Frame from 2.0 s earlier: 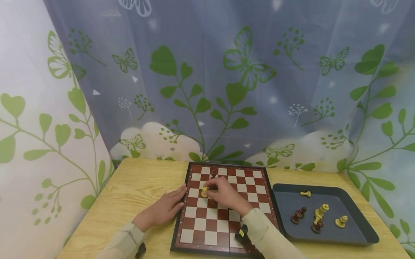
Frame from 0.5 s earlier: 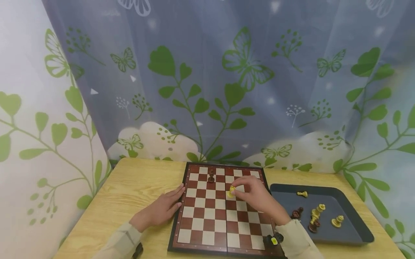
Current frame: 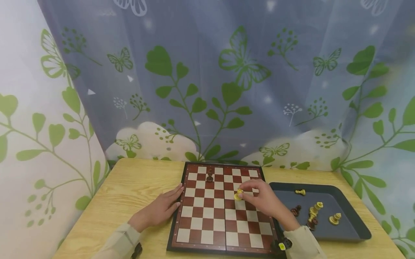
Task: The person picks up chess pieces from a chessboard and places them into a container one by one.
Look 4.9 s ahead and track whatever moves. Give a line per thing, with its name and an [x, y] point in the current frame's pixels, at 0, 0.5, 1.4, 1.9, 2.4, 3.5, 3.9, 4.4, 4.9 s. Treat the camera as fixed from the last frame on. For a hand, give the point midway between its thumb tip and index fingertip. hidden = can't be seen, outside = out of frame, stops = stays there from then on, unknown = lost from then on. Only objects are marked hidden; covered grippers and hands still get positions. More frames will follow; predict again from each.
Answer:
yellow chess pawn: [239, 195] [250, 194] [270, 192] [274, 191] [281, 189] [286, 191] [287, 191] [289, 191] [292, 192]
right hand: [236, 190] [247, 189] [267, 186] [270, 185] [277, 183] [282, 185] [282, 186] [280, 185] [278, 185]

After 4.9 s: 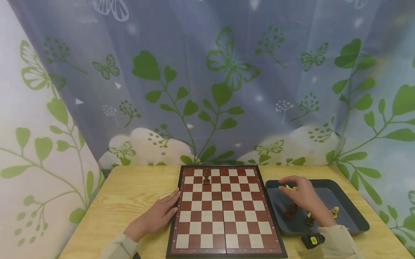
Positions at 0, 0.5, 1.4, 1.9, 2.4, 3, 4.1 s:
right hand: [275, 183] [272, 182] [246, 179] [233, 177] [223, 174] [213, 173] [205, 173]

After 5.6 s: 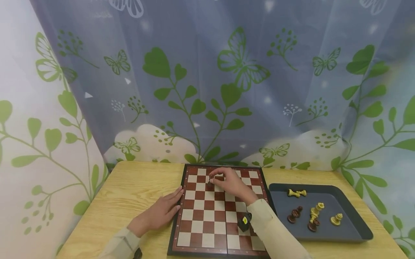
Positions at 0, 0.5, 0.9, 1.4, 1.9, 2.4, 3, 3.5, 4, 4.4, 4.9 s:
dark brown chess piece: [211, 181] [214, 190] [216, 190] [222, 194] [228, 200] [238, 204] [248, 206] [263, 203] [268, 198] [273, 198] [280, 196]
right hand: [210, 176] [211, 183] [214, 186] [219, 189] [225, 194] [235, 197] [245, 198] [259, 195] [266, 190] [270, 188] [276, 187]

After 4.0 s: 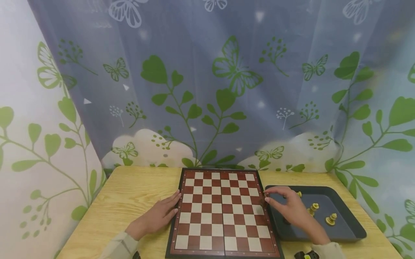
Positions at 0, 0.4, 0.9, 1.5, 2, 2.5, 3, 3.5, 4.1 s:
dark brown chess piece: [264, 199] [269, 199] [276, 197] [282, 196] [285, 197] stops
right hand: [262, 191] [266, 189] [272, 188] [277, 187] [279, 189] [280, 190] [282, 191] [282, 192] [282, 187]

